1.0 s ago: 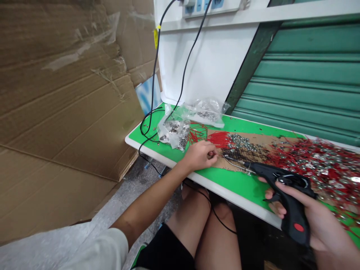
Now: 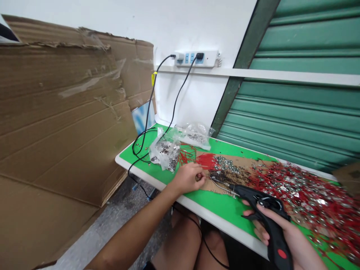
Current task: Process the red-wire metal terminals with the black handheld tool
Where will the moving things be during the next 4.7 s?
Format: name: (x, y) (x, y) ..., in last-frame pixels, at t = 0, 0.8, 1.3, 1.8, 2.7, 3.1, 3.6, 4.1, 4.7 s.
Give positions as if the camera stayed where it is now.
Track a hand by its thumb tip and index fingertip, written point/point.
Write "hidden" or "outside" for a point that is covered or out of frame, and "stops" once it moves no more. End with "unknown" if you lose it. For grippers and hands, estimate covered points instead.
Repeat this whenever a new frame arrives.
black soldering gun: (269, 214) (284, 218) (286, 217) (289, 216) (309, 229) (313, 231) (315, 232) (313, 232) (311, 229)
left hand: (204, 178)/(201, 179) (204, 178)/(203, 180) (206, 179)/(204, 179) (204, 178)/(203, 179) (245, 175)/(244, 169) (233, 170)/(234, 169) (239, 168)/(236, 168) (225, 167)/(224, 166) (211, 179)/(212, 179)
right hand: (252, 203)/(244, 202) (278, 211)/(267, 206) unknown

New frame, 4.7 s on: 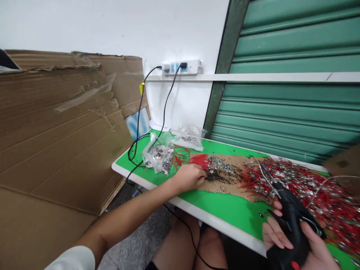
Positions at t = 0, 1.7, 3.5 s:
left hand: (203, 178)/(204, 179) (198, 160)/(196, 160) (195, 179)/(195, 180)

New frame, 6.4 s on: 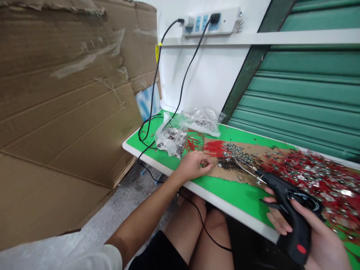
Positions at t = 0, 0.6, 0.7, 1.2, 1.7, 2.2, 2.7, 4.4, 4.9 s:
black soldering gun: (291, 206) (305, 212) (307, 214) (336, 222) (339, 223) (336, 222) (337, 223) (308, 211) (276, 199)
short red wire: (214, 164) (216, 164) (217, 164) (257, 161) hidden hidden hidden hidden hidden
short red wire: hidden hidden hidden hidden hidden hidden hidden (211, 149) (211, 160)
left hand: (211, 166)/(210, 166) (213, 166)/(211, 166) (214, 167)/(212, 165) (256, 161)/(252, 160) (253, 157)/(249, 157) (255, 157)/(251, 158) (224, 164)/(224, 165) (209, 147)/(206, 156) (205, 162)/(206, 162)
right hand: (283, 199)/(270, 193) (300, 206)/(284, 197) (304, 208)/(286, 197) (351, 223)/(315, 204) (352, 226)/(321, 206) (354, 227)/(318, 204) (353, 226)/(317, 207) (309, 211)/(292, 199) (263, 194)/(256, 192)

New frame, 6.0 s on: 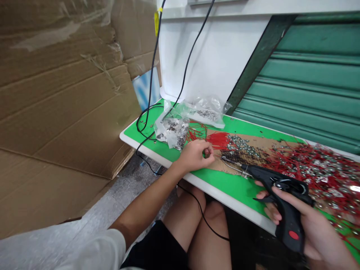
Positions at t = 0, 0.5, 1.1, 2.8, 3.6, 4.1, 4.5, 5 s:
black soldering gun: (283, 194) (283, 194) (282, 194) hidden outside (354, 219) (351, 218) (348, 218)
left hand: (210, 155)/(210, 156) (210, 156)/(210, 156) (210, 156)/(210, 157) (211, 157)/(210, 157) (282, 169)/(276, 162) (236, 144)/(237, 145) (241, 149)/(242, 150) (233, 156)/(232, 157)

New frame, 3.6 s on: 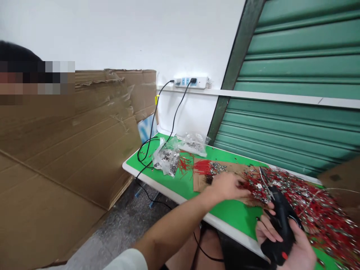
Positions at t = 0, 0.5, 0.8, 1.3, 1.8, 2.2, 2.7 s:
black soldering gun: (281, 217) (280, 218) (281, 219) (279, 219) (276, 217) (269, 214) (253, 209)
left hand: (244, 188)/(241, 182) (213, 169)/(215, 170) (218, 173)/(220, 174) (212, 179)/(212, 180) (200, 167)/(200, 167) (199, 165)/(200, 167) (201, 175)/(198, 179)
right hand: (285, 217)/(273, 207) (289, 220)/(271, 207) (287, 220)/(274, 206) (286, 218)/(267, 205) (281, 218)/(267, 207) (273, 213)/(260, 204) (246, 205)/(240, 199)

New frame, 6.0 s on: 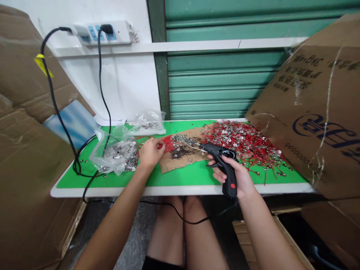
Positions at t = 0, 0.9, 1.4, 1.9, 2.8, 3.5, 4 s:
black soldering gun: (223, 160) (220, 162) (221, 163) (215, 164) stops
left hand: (163, 145)/(163, 145) (166, 157)/(164, 157) (167, 159)/(169, 157) (165, 159)/(165, 160) stops
right hand: (220, 156)/(212, 156) (219, 157)/(210, 158) (216, 159)/(208, 160) (206, 162)/(200, 163) stops

